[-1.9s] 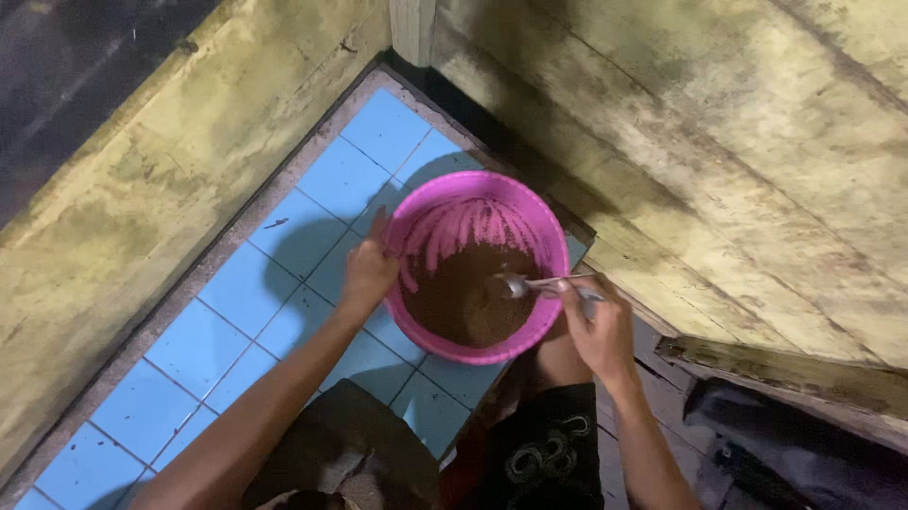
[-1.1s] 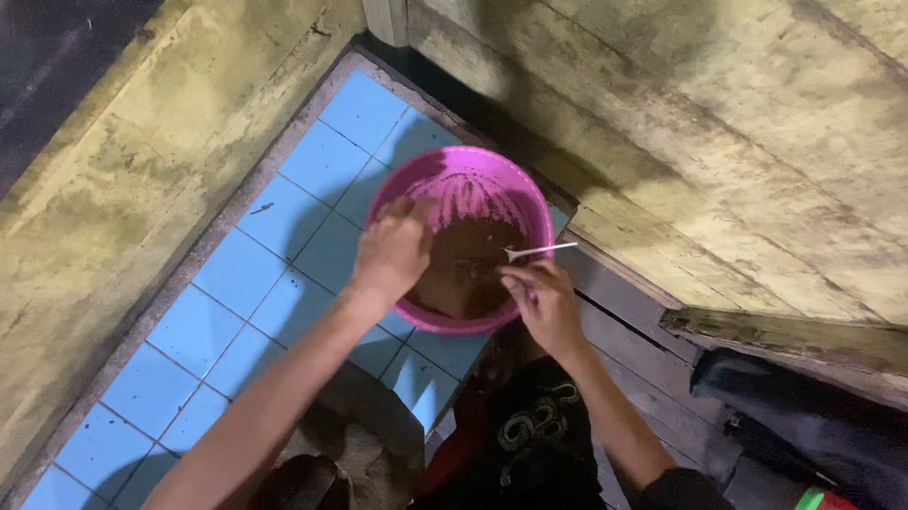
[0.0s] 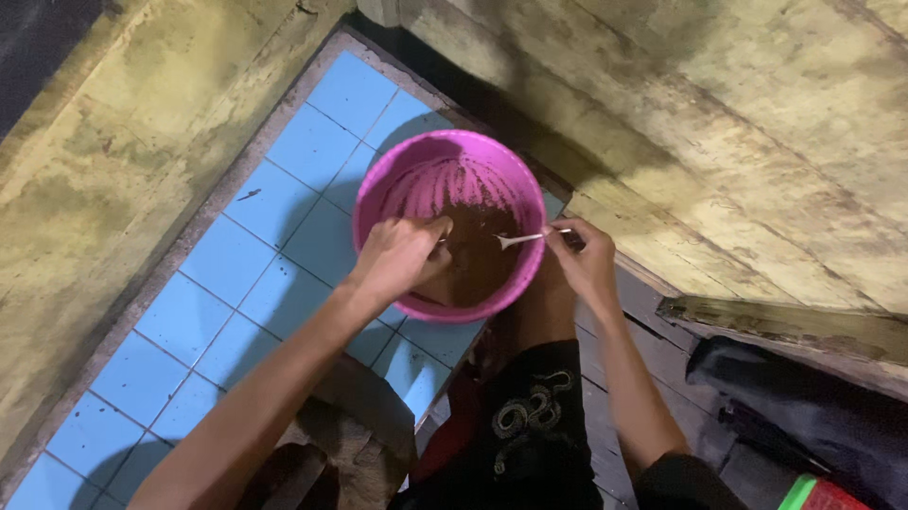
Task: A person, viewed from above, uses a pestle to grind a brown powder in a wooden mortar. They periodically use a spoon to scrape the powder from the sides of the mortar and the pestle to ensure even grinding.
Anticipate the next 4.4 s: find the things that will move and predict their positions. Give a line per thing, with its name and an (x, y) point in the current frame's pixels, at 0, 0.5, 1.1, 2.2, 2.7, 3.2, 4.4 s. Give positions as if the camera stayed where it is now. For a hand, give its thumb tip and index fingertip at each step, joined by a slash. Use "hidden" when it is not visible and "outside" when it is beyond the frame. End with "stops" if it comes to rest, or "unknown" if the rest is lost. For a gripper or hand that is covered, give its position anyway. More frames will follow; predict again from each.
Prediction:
metal spoon: (443, 242) (406, 245) (402, 236) (389, 233) (387, 215) (395, 247) (390, 227)
white plastic spoon: (531, 237) (533, 246) (500, 262) (496, 260) (477, 290) (480, 235) (496, 244)
left hand: (442, 252)/(442, 243) (411, 251)/(393, 268) (420, 242)/(407, 264) (405, 239)/(391, 265) (392, 214)/(387, 242) (407, 257)/(399, 284) (394, 220)/(396, 228)
right hand: (543, 235)/(548, 229) (545, 230)/(537, 231) (503, 260)/(505, 261) (505, 260)/(502, 259) (488, 292)/(489, 291) (493, 238)/(493, 238) (498, 245)/(498, 243)

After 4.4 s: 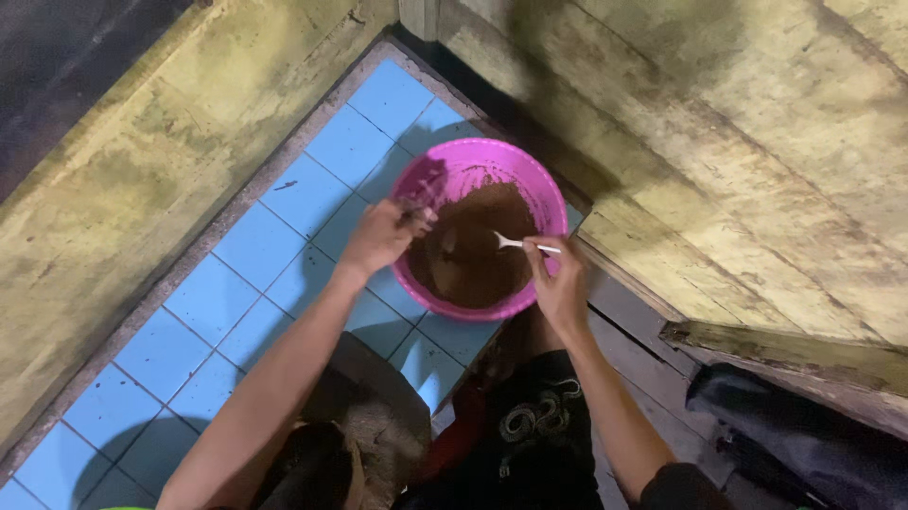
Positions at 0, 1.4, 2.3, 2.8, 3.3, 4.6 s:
metal spoon: (426, 222) (422, 247) (425, 215) (419, 223) (419, 202) (409, 201)
white plastic spoon: (525, 245) (511, 220) (533, 224) (542, 245) (530, 188) (512, 209)
left hand: (431, 215)/(431, 224) (429, 239)/(423, 243) (427, 201)/(425, 213) (425, 206)/(421, 213) (417, 190)/(414, 196) (416, 191)/(413, 214)
right hand: (525, 247)/(524, 246) (525, 219)/(526, 219) (545, 226)/(549, 224) (556, 243)/(558, 243) (544, 183)/(544, 187) (524, 205)/(524, 207)

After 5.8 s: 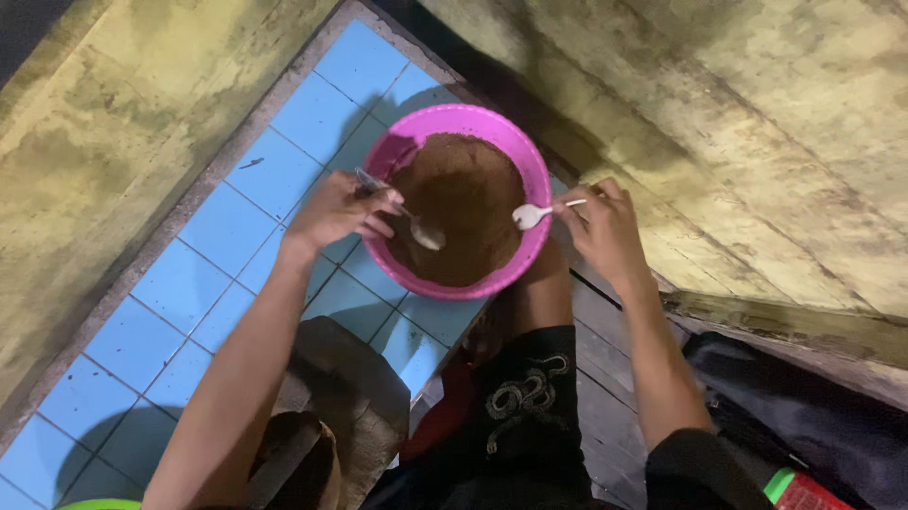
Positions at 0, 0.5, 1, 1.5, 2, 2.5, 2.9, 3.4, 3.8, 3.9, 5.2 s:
metal spoon: (399, 210) (386, 186) (368, 174) (364, 179) (374, 186) (386, 195) (408, 217) (392, 203) (404, 204) (412, 214) (438, 239)
white plastic spoon: (546, 210) (507, 240) (516, 162) (475, 172) (539, 208) (510, 200) (535, 225) (542, 212) stops
left hand: (402, 193)/(398, 204) (395, 173)/(394, 185) (367, 166)/(368, 191) (360, 162)/(362, 187) (380, 173)/(376, 193) (390, 179)/(390, 189) (417, 204)/(413, 203) (405, 204)/(393, 201) (428, 203)/(406, 225) (433, 211)/(417, 223) outside/(79, 484)
right hand: (558, 212)/(562, 208) (515, 239)/(514, 237) (520, 163)/(520, 165) (486, 172)/(486, 173) (551, 208)/(546, 208) (521, 196)/(522, 197) (543, 225)/(546, 219) (549, 208)/(552, 208) (558, 198)/(588, 165) (506, 215)/(509, 192) (443, 232)/(456, 233)

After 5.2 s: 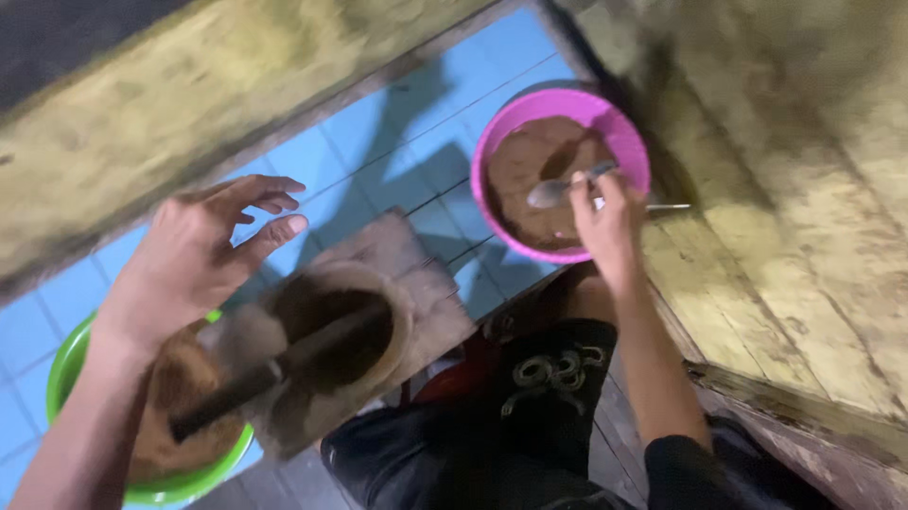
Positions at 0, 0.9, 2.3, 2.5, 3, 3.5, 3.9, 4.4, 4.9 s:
metal spoon: (570, 184) (390, 280) (335, 324) (343, 315) (357, 316) (362, 331) (365, 322) (356, 324) (345, 316)
long dark pestle: (277, 371) (341, 325) (294, 370) (292, 371) (281, 369) (301, 391) (336, 397) (357, 375) (345, 376)
left hand: (300, 227)/(298, 194) (135, 413)/(165, 353) (48, 458)/(89, 492) (71, 458)/(104, 485) (58, 466)/(96, 485) (123, 507)/outside outside (247, 504)/outside outside
right hand: (581, 178)/(586, 187) (395, 276)/(392, 276) (335, 356)/(338, 353) (332, 348)/(336, 348) (351, 326)/(370, 315) (386, 349)/(371, 325) (388, 329)/(376, 317) (372, 329)/(364, 317) (358, 315)/(358, 316)

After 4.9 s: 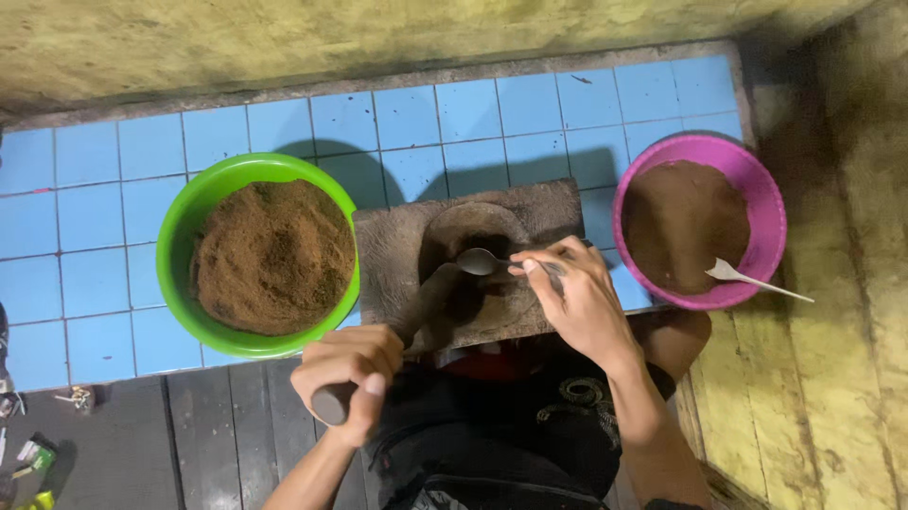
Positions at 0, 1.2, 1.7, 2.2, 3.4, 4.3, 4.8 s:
metal spoon: (506, 264) (511, 270) (487, 263) (527, 262) (502, 303) (490, 301) (514, 288)
long dark pestle: (400, 329) (353, 311) stops
left hand: (383, 376)/(371, 400) (230, 329)/(268, 344) (223, 332)/(258, 338) (228, 327)/(261, 334) (234, 324)/(258, 330) (240, 330)/(261, 339) (239, 335)/(254, 341)
right hand: (527, 265)/(512, 268) (526, 283)/(514, 281) (503, 286)/(493, 274) (546, 275)/(531, 268) (517, 337)/(507, 314) (492, 338)/(483, 312) (520, 318)/(515, 293)

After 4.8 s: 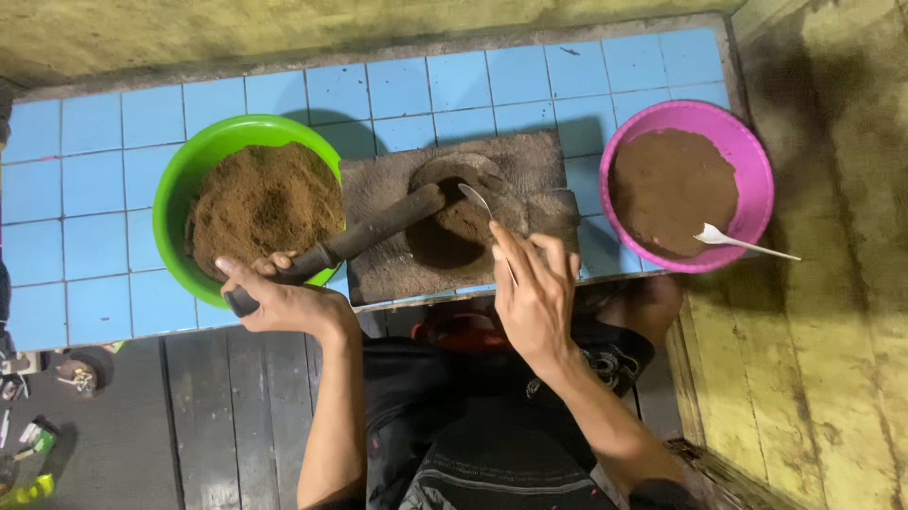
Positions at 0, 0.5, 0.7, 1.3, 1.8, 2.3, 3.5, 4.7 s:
metal spoon: (492, 222) (476, 225) (482, 214) (484, 213) (475, 222) (474, 232) (487, 231) (517, 214)
right hand: (499, 254)/(493, 226) (490, 261)/(477, 234) (494, 249)/(480, 221) (499, 245)/(485, 221) (486, 254)/(466, 237) (497, 259)/(481, 244) (506, 256)/(494, 247) (537, 234)/(529, 224)

